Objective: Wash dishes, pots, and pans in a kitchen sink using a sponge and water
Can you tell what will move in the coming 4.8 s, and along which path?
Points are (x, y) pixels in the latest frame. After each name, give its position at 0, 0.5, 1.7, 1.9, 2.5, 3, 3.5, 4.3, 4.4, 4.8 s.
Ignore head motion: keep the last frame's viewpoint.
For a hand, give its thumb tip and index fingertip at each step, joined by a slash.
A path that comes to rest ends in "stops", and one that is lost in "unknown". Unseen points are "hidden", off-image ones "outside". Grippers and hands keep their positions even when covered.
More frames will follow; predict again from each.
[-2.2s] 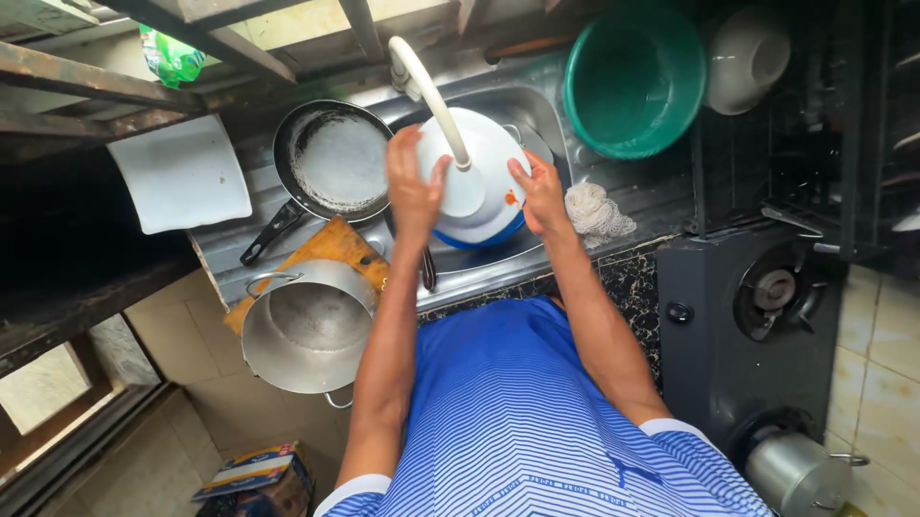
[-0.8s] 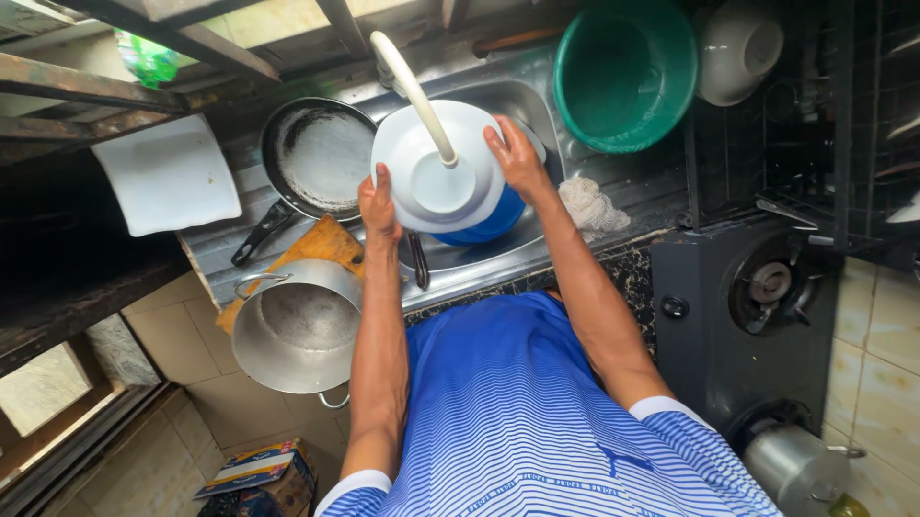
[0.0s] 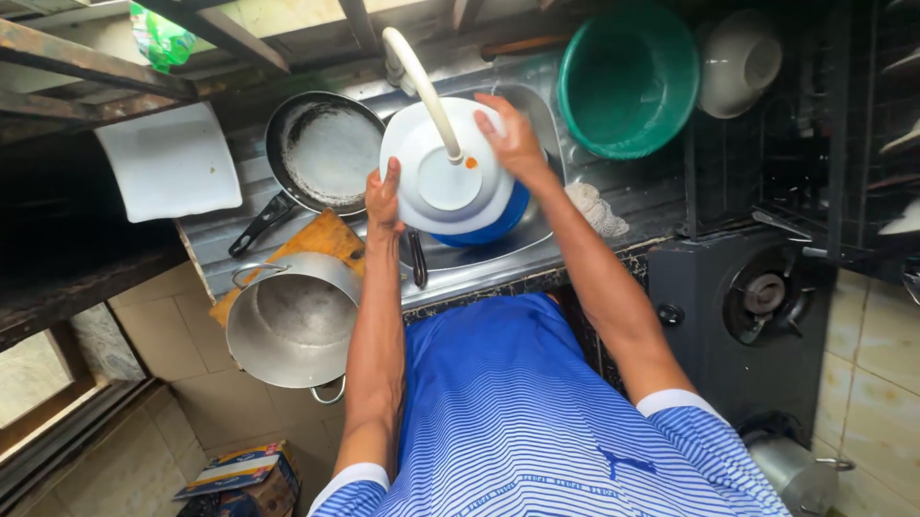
white rounded plate: (447, 165) (482, 166) (476, 192) (458, 191) (449, 170) (447, 205) (447, 191) (492, 184) (473, 168) (456, 162)
left hand: (395, 161)/(404, 185) (488, 150)/(475, 109) (433, 178)/(439, 182) (414, 175)/(426, 183) (405, 160)/(418, 171) (477, 238)/(474, 233) (493, 184)/(471, 136) (453, 166)/(459, 167) (442, 159)/(442, 161) (399, 159)/(422, 154)
right hand: (474, 122)/(470, 102) (526, 144)/(512, 156) (505, 151)/(511, 171) (488, 146)/(489, 157) (499, 160)/(505, 148) (492, 159)/(464, 174) (475, 206)/(482, 182) (521, 170)/(534, 150) (503, 156)/(534, 119) (410, 167)/(416, 120)

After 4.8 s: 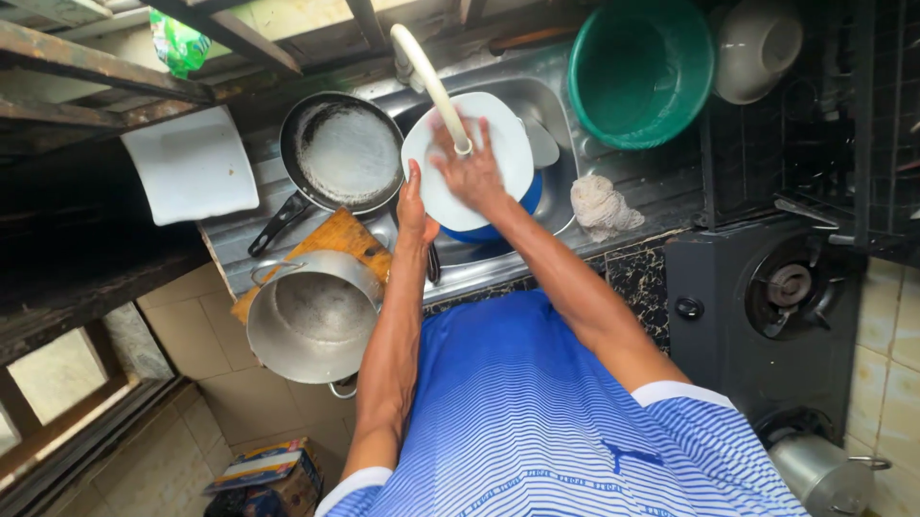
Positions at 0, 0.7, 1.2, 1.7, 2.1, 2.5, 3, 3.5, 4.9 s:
white rounded plate: (467, 159) (442, 172) (465, 137) (496, 157) (446, 178) (490, 158) (448, 185) (471, 147) outside
left hand: (411, 157)/(434, 151) (398, 166)/(406, 160) (401, 162)/(435, 147) (414, 159)/(451, 147) (422, 169)/(423, 164) (473, 153)/(464, 147) (430, 145)/(419, 158) (443, 116)/(461, 122) (497, 183)/(493, 165)
right hand: (422, 165)/(427, 119) (411, 175)/(416, 130) (430, 211)/(418, 176) (438, 215)/(437, 192) (451, 136)/(437, 133) (491, 138)/(489, 128) (477, 189)/(480, 173) (539, 179)/(527, 139) outside

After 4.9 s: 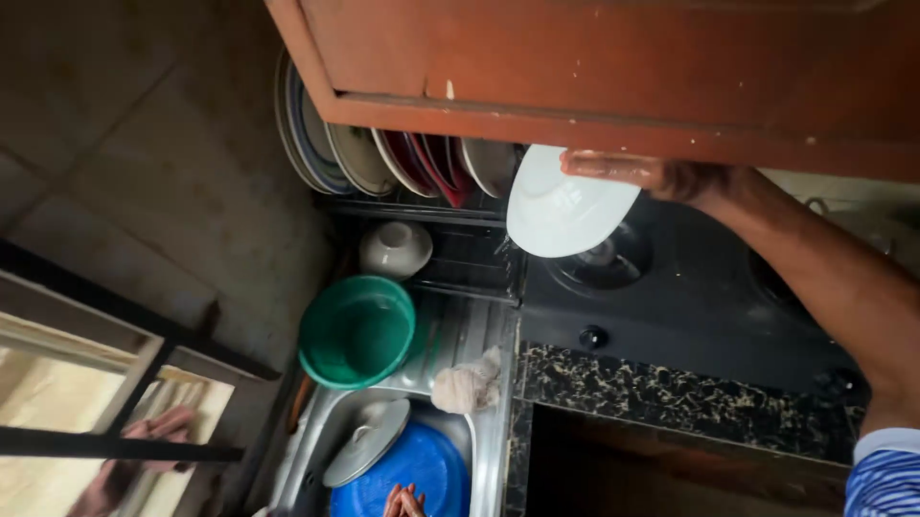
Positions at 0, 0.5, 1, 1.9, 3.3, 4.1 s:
white rounded plate: (572, 201) (502, 138) (456, 166) stops
metal pot lid: (367, 442) (367, 442) (367, 442) (367, 426) outside (371, 505)
right hand: (623, 114)/(573, 132) (588, 50)/(570, 40) (533, 38)/(513, 35) (397, 415)/(380, 419) (345, 478)/(336, 459) (388, 428)/(399, 436)

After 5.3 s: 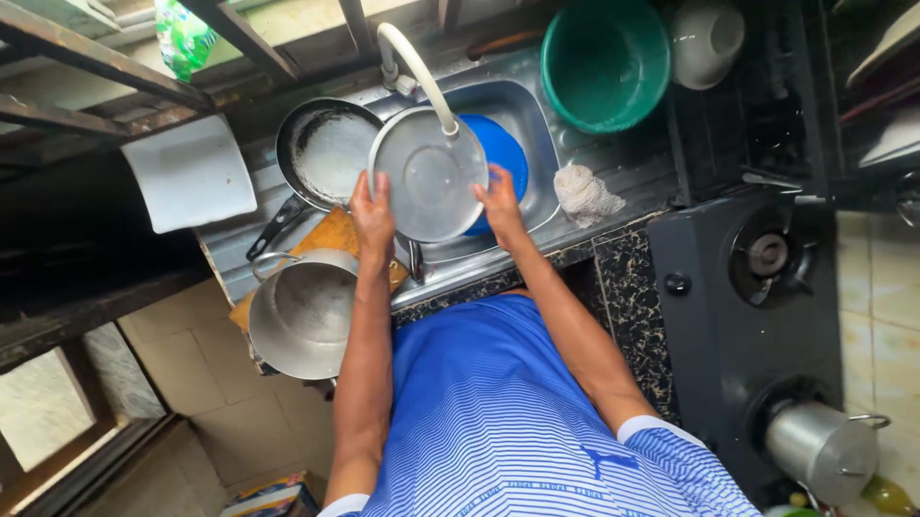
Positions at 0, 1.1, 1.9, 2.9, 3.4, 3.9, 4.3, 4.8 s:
metal pot lid: (428, 174) (466, 140) (456, 136) (617, 137) (632, 53) (613, 66) stops
blue plastic colander: (496, 161) (496, 161) (496, 161) (496, 161) (496, 161) (478, 163) (485, 144) (467, 179)
left hand: (390, 176)/(388, 172) (406, 141)/(430, 140) (407, 120)/(424, 125) (434, 187)/(427, 193) (438, 225)/(411, 219) (442, 173)/(431, 191) (441, 168)/(437, 162) (412, 182)/(411, 195)
right hand: (476, 189)/(487, 166) (422, 159)/(416, 132) (470, 189)/(444, 164) (634, 166)/(659, 154) (587, 121)/(597, 84) (507, 172)/(533, 172) (528, 178)/(541, 151) (509, 155)/(516, 114)

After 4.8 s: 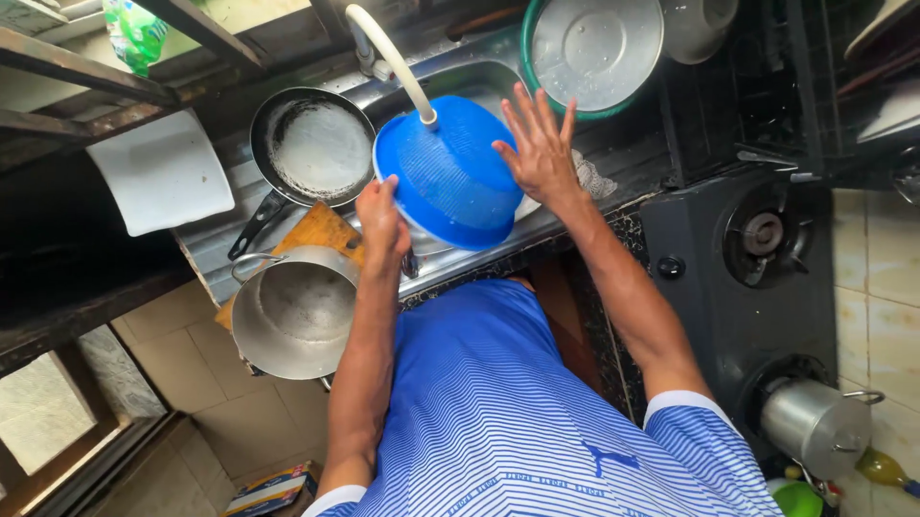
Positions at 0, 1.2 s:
blue plastic colander: (450, 171) (431, 154)
left hand: (394, 176)/(393, 190) (355, 158)/(355, 156)
right hand: (491, 146)/(498, 102) (488, 121)/(481, 124)

